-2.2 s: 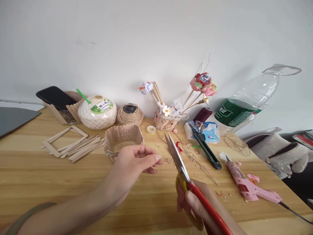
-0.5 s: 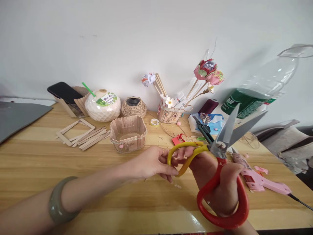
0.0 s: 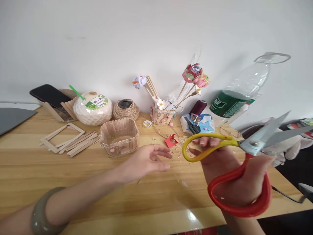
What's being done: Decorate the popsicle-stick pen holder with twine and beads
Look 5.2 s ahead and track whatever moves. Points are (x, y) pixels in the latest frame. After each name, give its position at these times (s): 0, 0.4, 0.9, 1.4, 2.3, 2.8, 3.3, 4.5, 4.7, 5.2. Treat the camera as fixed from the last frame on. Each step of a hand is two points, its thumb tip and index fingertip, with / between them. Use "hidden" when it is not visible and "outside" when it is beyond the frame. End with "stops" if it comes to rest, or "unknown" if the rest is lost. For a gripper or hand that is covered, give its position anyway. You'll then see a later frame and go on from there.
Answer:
scissors with red and yellow handles: (245, 150) (241, 151) (307, 152) (241, 153) (184, 165) (176, 158) (176, 157) (178, 172) stops
short piece of twine: hidden hidden hidden hidden (149, 166) (153, 162) (153, 165) (143, 158) stops
left hand: (172, 168)/(172, 152) (190, 182)/(186, 186) unknown
right hand: (279, 150)/(218, 148) (277, 154)/(214, 150) outside/(259, 143) (254, 154)/(209, 154) (163, 173)/(162, 172) (151, 165)/(156, 164) (151, 169)/(155, 166) (170, 175)/(188, 180) (169, 175)/(188, 181) (172, 176)/(190, 183)

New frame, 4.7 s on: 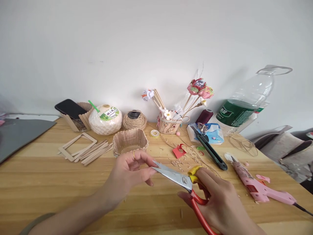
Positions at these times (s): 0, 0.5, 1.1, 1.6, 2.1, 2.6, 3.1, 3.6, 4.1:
scissors with red and yellow handles: (190, 185) (190, 186) (201, 180) (217, 176) (227, 173) (228, 176) (209, 176) (196, 180) (193, 186)
short piece of twine: hidden hidden hidden (161, 164) (161, 164) (165, 161) (174, 163) (174, 159) (170, 154)
left hand: (157, 170)/(155, 168) (157, 170)/(155, 169) (159, 167)/(160, 161) (155, 183)/(159, 186) (152, 167)/(158, 172) (158, 164)/(161, 171) (174, 163)/(173, 164) (174, 156)/(171, 157) (171, 151)/(168, 154)
right hand: (180, 187)/(200, 194) (183, 188)/(203, 196) (186, 182)/(204, 192) (211, 181)/(209, 190) (228, 178)/(218, 191) (225, 180)/(208, 185) (202, 178)/(201, 192) (190, 187)/(193, 196) (180, 195)/(194, 202)

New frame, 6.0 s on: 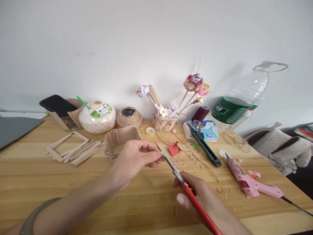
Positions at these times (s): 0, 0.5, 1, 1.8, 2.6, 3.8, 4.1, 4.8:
right hand: (174, 192)/(177, 192) (173, 191)/(180, 196) (171, 190)/(178, 193) (175, 193)/(178, 194) (175, 197)/(180, 197) (165, 190)/(185, 194) (167, 190)/(186, 194) (170, 192)/(179, 196)

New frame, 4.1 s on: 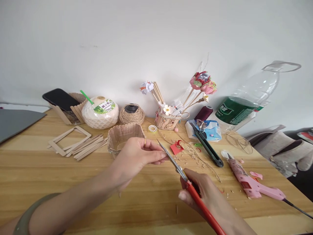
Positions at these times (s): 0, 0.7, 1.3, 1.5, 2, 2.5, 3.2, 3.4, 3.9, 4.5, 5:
scissors with red and yellow handles: (186, 180) (184, 180) (184, 181) (184, 181) (184, 180) (184, 180) (187, 160) (186, 160) (191, 160) stops
popsicle-stick pen holder: (124, 137) (124, 137) (124, 137) (124, 137) (124, 137) (124, 137) (124, 137) (124, 137) (124, 137) (124, 137) (139, 147)
short piece of twine: (167, 155) (165, 155) (165, 155) (166, 155) (165, 154) (166, 154) (167, 157) (166, 161) (158, 190) (168, 172) (155, 152)
left hand: (168, 154)/(167, 156) (166, 154)/(167, 156) (165, 155)/(166, 158) (166, 155)/(167, 157) (168, 154)/(167, 156) (169, 153)/(166, 155) (170, 157)/(164, 155) (168, 161)/(164, 158) (159, 190)/(155, 184) (130, 158)/(133, 151) (137, 143)/(140, 142)
right hand: (170, 188)/(189, 193) (175, 190)/(182, 194) (169, 190)/(190, 196) (168, 188)/(191, 196) (174, 190)/(186, 196) (169, 186)/(191, 195) (187, 167)/(192, 165) (189, 168)/(198, 169) (162, 191)/(157, 191) (168, 170)/(170, 173) (157, 153)/(156, 149)

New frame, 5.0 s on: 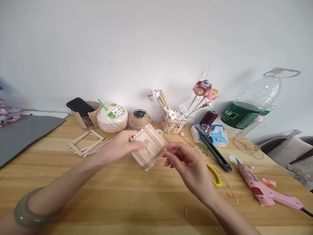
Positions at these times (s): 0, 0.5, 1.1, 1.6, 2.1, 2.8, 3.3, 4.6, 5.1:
popsicle-stick pen holder: (148, 148) (150, 148) (148, 148) (148, 149) (147, 148) (146, 148) (138, 141) (191, 158) (212, 145)
pink hot glue gun: (261, 191) (261, 191) (261, 191) (261, 191) (261, 191) (261, 191) (261, 191) hidden (264, 179)
short piece of twine: (163, 152) (153, 152) (149, 154) (147, 153) (148, 153) (155, 150) (164, 166) hidden hidden
left hand: (147, 144)/(149, 144) (148, 149)/(149, 150) (148, 150)/(149, 150) (147, 149)/(147, 149) (146, 147)/(147, 149) (144, 148)/(144, 147) (138, 138)/(138, 134) (197, 170)/(191, 151) (231, 158)/(216, 142)
right hand: (165, 153)/(164, 150) (158, 153)/(154, 152) (153, 155)/(150, 154) (155, 157)/(149, 152) (153, 157)/(150, 156) (160, 151)/(157, 153) (170, 166)/(168, 169) unknown

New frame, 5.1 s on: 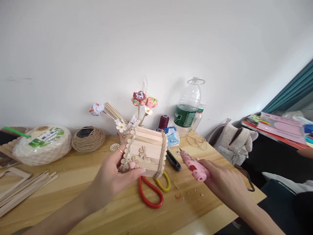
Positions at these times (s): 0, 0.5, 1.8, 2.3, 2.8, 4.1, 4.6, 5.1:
popsicle-stick pen holder: (145, 153) (142, 156) (125, 165) (127, 165) (122, 166) (123, 163) (116, 158) (113, 154)
pink hot glue gun: (197, 169) (213, 185) outside (265, 111) (166, 172) (159, 172) (188, 168) (212, 165)
left hand: (147, 166)/(144, 150) (152, 167)/(163, 151) (180, 179)/(182, 174) (119, 181)/(131, 163) (120, 149)/(115, 161) (117, 142)/(106, 156) (108, 138)/(103, 152) (106, 138)/(103, 148)
right hand: (204, 172)/(198, 167) (205, 186)/(203, 184) (304, 167)/(298, 183) (283, 88)/(248, 100) (152, 184)/(151, 172) (147, 179)/(154, 174) unknown

